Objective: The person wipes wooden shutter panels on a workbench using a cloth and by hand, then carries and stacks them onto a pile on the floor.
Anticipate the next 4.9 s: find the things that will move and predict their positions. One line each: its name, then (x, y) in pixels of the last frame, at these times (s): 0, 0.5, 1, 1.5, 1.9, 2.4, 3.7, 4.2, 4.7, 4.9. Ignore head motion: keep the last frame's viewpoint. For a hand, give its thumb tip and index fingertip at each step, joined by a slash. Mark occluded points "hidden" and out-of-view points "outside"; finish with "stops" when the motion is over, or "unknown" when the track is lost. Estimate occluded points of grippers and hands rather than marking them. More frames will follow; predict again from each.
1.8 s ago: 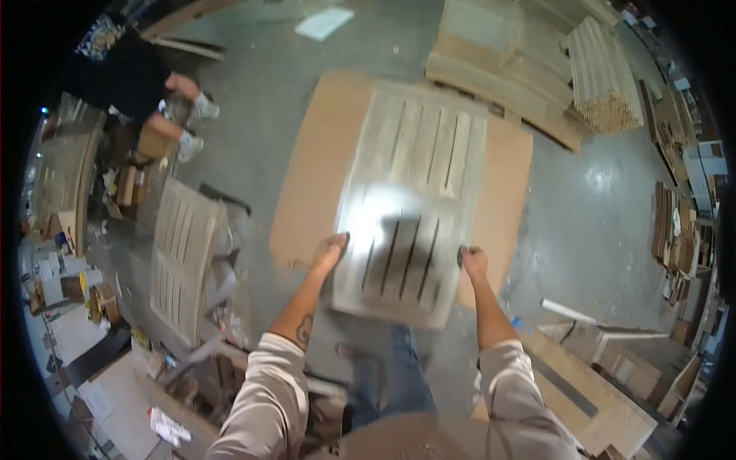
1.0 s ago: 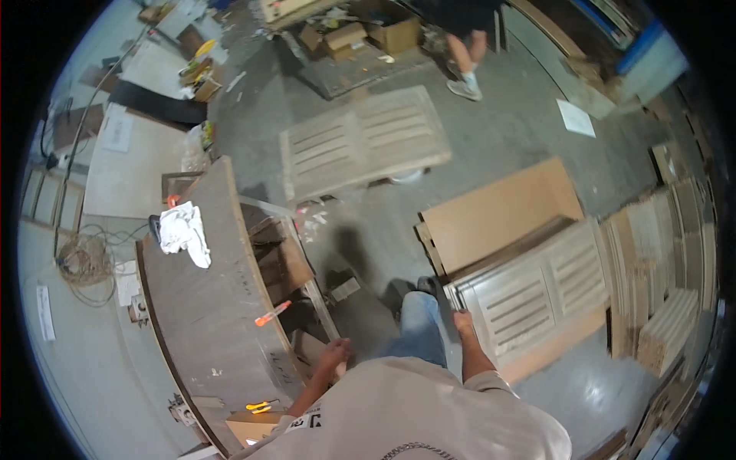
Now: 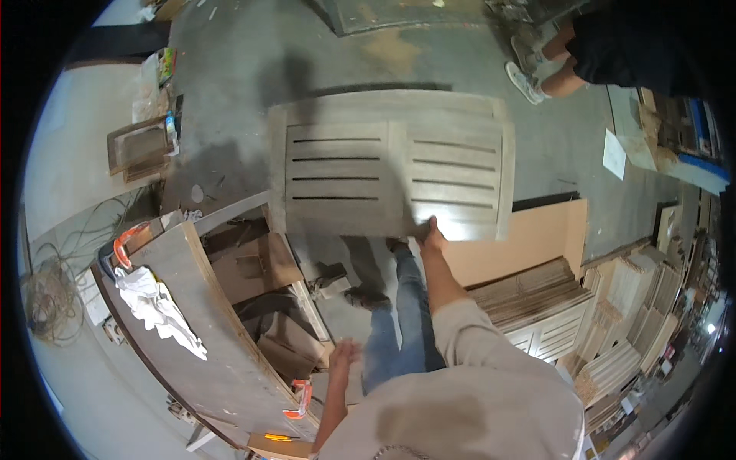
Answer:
slotted wooden shutter panel: (394, 169) (375, 236) (364, 256) (202, 345) (201, 409) (206, 431) (218, 423) (212, 413) stops
left hand: (348, 343)/(353, 341) (390, 252)/(391, 243) (372, 313)/(372, 286) (253, 422)/(248, 398) (230, 409)/(228, 398) (256, 410)/(258, 404) (289, 416)/(280, 422) (220, 407)/(223, 414) (215, 406)/(222, 417) (213, 406)/(220, 417)
right hand: (432, 217)/(429, 225) (448, 282)/(440, 278) (540, 293)/(515, 286) (411, 233)/(400, 214) (206, 339)/(214, 317) (245, 379)/(251, 370) (232, 360)/(212, 350) (193, 368)/(177, 353) (175, 363)/(163, 353) (174, 362)/(162, 353)

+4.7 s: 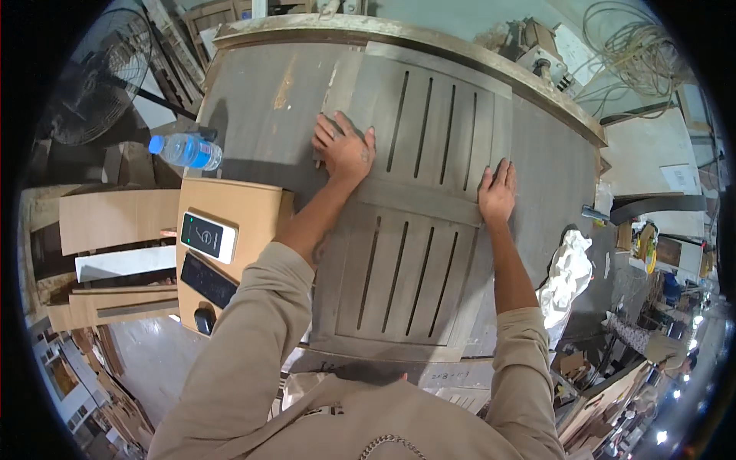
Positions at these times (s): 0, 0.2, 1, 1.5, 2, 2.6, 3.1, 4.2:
left hand: (369, 133)/(334, 116) (372, 129)/(335, 111) (368, 132)/(334, 114) (371, 130)/(337, 110) (370, 130)/(336, 114) (368, 127)/(335, 112) (366, 130)/(336, 111) (359, 266)/(342, 238)
right hand: (487, 170)/(506, 161) (490, 171)/(507, 161) (487, 171)/(504, 160) (490, 167)/(506, 155) (491, 171)/(506, 159) (490, 169)/(505, 158) (491, 216)/(499, 200) (463, 228)/(480, 208)

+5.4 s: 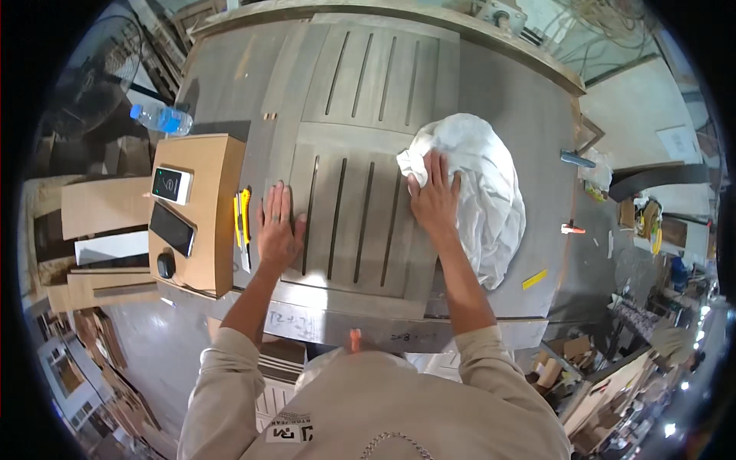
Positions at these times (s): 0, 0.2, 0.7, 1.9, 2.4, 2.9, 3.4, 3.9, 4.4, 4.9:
slotted wooden shutter panel: (359, 139) (359, 139) (359, 139) (359, 139) (359, 139) (359, 139) (359, 139) (360, 142) (332, 132) (308, 190)
white cloth: (474, 190) (471, 188) (463, 187) (476, 208) (522, 294) (473, 301) (511, 309) (500, 343) stops
right hand: (411, 182)/(428, 159) (415, 178)/(431, 158) (414, 178)/(429, 159) (425, 198)/(437, 178) (471, 271)/(485, 256) (501, 271)/(503, 268) (480, 275)/(493, 260) (402, 296)/(431, 277) (367, 330)/(394, 310) (301, 305)/(326, 278)

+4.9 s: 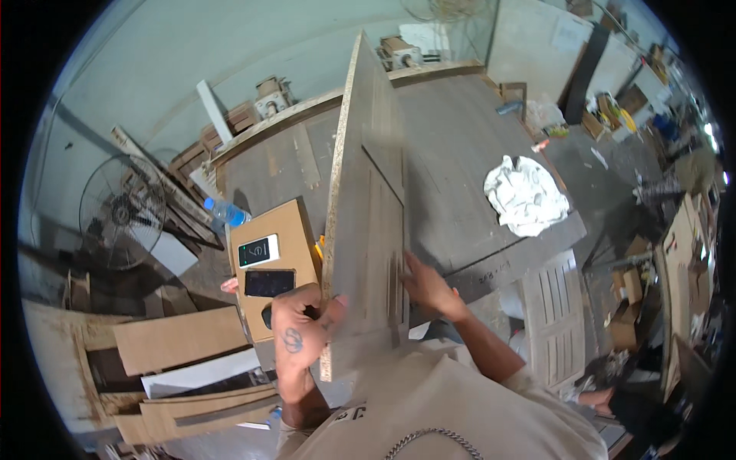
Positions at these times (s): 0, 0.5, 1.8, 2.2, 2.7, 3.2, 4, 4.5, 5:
slotted wooden shutter panel: (374, 184) (396, 201) (427, 168) (433, 170) (430, 179) (462, 196) outside outside outside
left hand: (341, 299)/(316, 317) (398, 309)/(365, 322) (416, 294)/(416, 310) (405, 314)/(404, 333) (386, 311)/(406, 325) (418, 275)/(436, 277) (534, 412)/(521, 403) (455, 452)/(446, 437) (444, 447)/(446, 431)
right hand: (401, 275)/(409, 251) (409, 157)/(401, 140) (477, 201)/(487, 171) (503, 204)/(496, 176) (518, 191)/(503, 183) (506, 190)/(506, 169) outside outside outside/(364, 459)

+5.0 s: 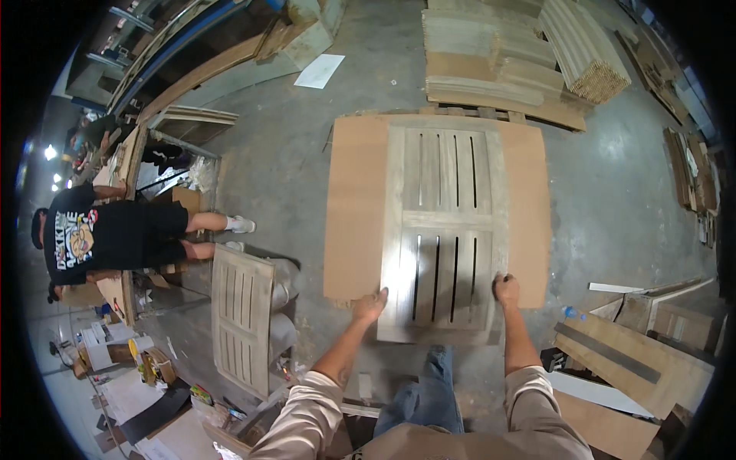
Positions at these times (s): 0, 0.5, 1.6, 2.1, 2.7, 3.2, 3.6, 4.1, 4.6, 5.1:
slotted wooden shutter panel: (444, 221) (413, 245) (361, 290) (361, 290) hidden hidden hidden hidden hidden hidden
slotted wooden shutter panel: (241, 322) (241, 322) (252, 325) (241, 332) (224, 383) outside outside outside outside outside
left hand: (385, 289)/(377, 301) (358, 399)/(359, 398) (285, 383)/(296, 382) (261, 376)/(269, 371) (237, 436)/(241, 431) outside outside outside outside outside
right hand: (500, 273)/(500, 282) (412, 329)/(416, 330) (296, 264)/(297, 254) (298, 270)/(320, 261) (226, 295)/(241, 285) (219, 420)/(223, 410) outside outside outside outside

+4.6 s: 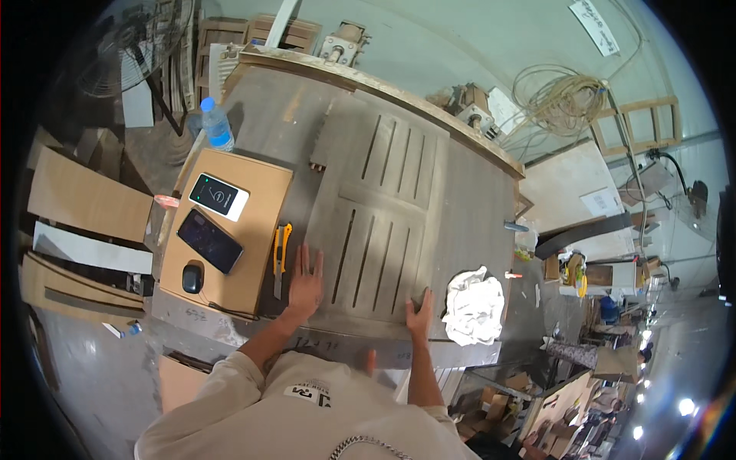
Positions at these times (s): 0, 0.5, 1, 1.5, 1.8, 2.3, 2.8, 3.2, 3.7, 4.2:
left hand: (316, 278)/(317, 251) (333, 242)/(324, 213) (346, 164)/(322, 146) (347, 160)/(324, 141) (344, 160)/(322, 141) (347, 160)/(323, 140) (345, 161)/(321, 141) (345, 161)/(322, 144) (338, 190)/(329, 167) (331, 239)/(316, 215)
right hand: (407, 301)/(428, 289) (420, 267)/(437, 259) (428, 201)/(441, 195) (428, 196)/(441, 187) (429, 196)/(441, 186) (429, 194)/(441, 183) (430, 193)/(441, 184) (431, 198)/(442, 188) (427, 196)/(439, 188) (409, 252)/(425, 237)

